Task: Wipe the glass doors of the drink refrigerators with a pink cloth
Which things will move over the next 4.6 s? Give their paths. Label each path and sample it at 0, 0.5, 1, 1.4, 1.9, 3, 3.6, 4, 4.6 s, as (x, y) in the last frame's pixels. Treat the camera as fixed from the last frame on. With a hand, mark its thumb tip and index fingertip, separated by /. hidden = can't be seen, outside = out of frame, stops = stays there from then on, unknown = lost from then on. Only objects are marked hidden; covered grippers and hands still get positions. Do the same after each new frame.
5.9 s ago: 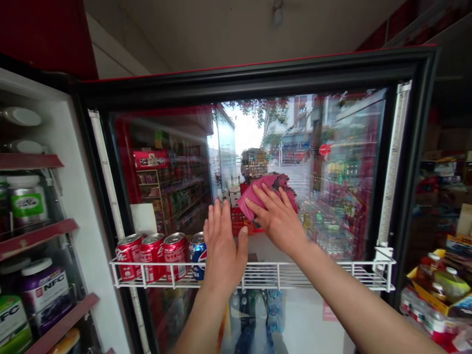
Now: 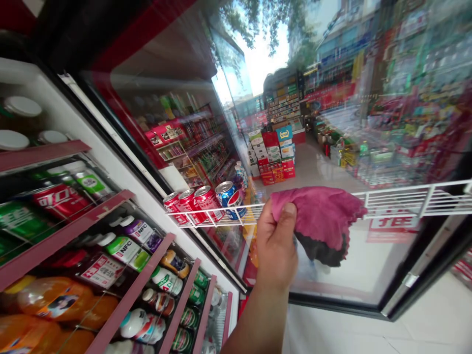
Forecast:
pink and gray cleaning cloth: (319, 219) (324, 217) (336, 200) (340, 187) (327, 126) (336, 123) (321, 175) (324, 197) (313, 229)
left hand: (293, 202)/(298, 204) (298, 200)/(300, 201) (306, 180)/(311, 182) (326, 182)/(324, 178) (309, 129)/(303, 131) (300, 143)/(294, 133) (298, 167)/(308, 168) (290, 160)/(286, 171) (305, 186)/(297, 185)

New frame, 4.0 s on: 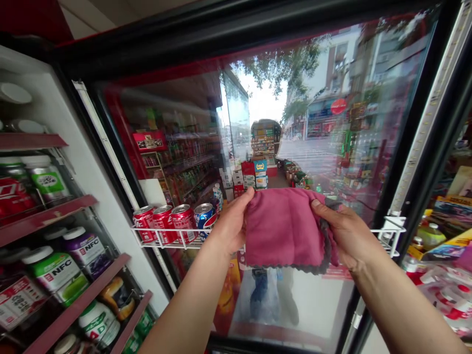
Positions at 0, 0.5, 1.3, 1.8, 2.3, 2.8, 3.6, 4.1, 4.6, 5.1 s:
pink and gray cleaning cloth: (286, 230) (275, 256) (270, 305) (266, 328) (263, 320) (279, 183) (270, 150) (214, 155) (150, 168) (130, 132)
left hand: (264, 197)/(261, 204) (273, 220)/(267, 218) (245, 291)/(249, 283) (243, 304)/(238, 291) (241, 327)/(248, 312) (254, 183)/(253, 167) (244, 153)/(239, 136) (189, 187)/(176, 162) (142, 195)/(126, 179) (118, 194)/(99, 175)
right hand: (311, 198)/(307, 206) (309, 236)/(297, 218) (286, 291)/(293, 302) (282, 301)/(281, 287) (280, 320)/(269, 304) (297, 174)/(310, 160) (252, 180)/(252, 150) (207, 184)/(196, 160) (152, 199)/(132, 182) (119, 162)/(109, 136)

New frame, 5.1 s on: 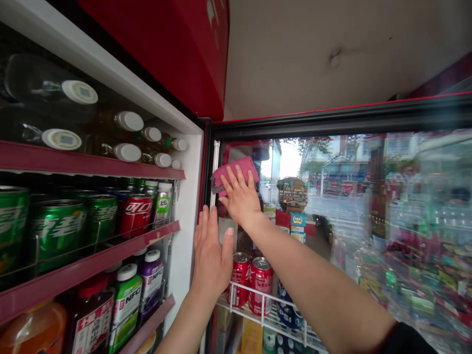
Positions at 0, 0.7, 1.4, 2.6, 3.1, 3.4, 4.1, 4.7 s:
pink and gray cleaning cloth: (235, 175) (315, 160) outside outside (457, 149) (388, 147) (271, 152) (236, 153)
left hand: (228, 230)/(214, 207) (305, 223)/(285, 196) (440, 239)/(398, 201) (429, 257)/(390, 213) (317, 225)/(297, 195) (286, 220)/(268, 196) (234, 219)/(223, 196) (214, 224)/(205, 202)
right hand: (219, 197)/(220, 176) (295, 186)/(297, 160) outside outside (395, 159)/(430, 131) (343, 159)/(367, 134) (250, 162)/(257, 142) (223, 164)/(223, 149)

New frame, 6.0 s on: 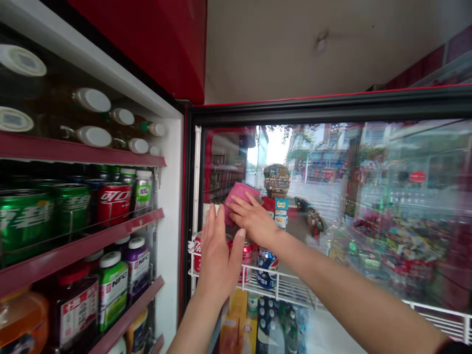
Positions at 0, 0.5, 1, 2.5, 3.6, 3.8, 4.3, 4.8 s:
pink and gray cleaning cloth: (241, 201) (299, 214) (389, 221) (467, 230) (411, 172) (378, 180) (294, 202) (371, 157)
left hand: (239, 230)/(222, 205) (294, 242)/(272, 213) (326, 248)/(301, 216) (373, 261)/(343, 223) (346, 252)/(322, 217) (333, 250)/(310, 216) (293, 245)/(274, 216) (240, 221)/(225, 196)
right hand: (235, 221)/(230, 217) (299, 233)/(287, 230) (385, 241)/(368, 231) (438, 247)/(457, 215) (371, 187)/(400, 158) (343, 194)/(365, 164) (292, 226)/(278, 206) (340, 171)/(360, 143)

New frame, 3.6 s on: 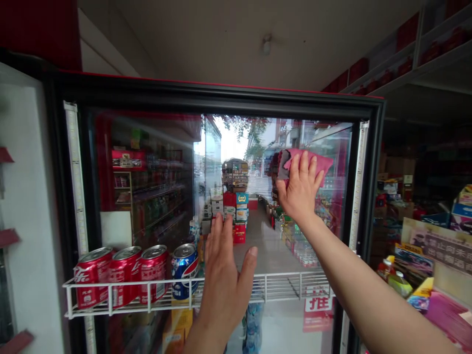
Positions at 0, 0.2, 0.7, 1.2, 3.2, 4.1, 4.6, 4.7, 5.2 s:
pink and gray cleaning cloth: (303, 166) (280, 174) (215, 201) (274, 153) hidden hidden hidden (240, 174) (140, 160)
left hand: (247, 248)/(229, 215) (237, 248)/(218, 216) (199, 251)/(181, 221) (129, 235)/(109, 204) (180, 257)/(152, 223) (223, 260)/(201, 231) (179, 251)/(162, 220) (174, 251)/(157, 220) (136, 245)/(121, 216)
right hand: (279, 181)/(296, 154) (258, 188)/(269, 159) (214, 227)/(195, 207) (254, 167)/(267, 139) unknown

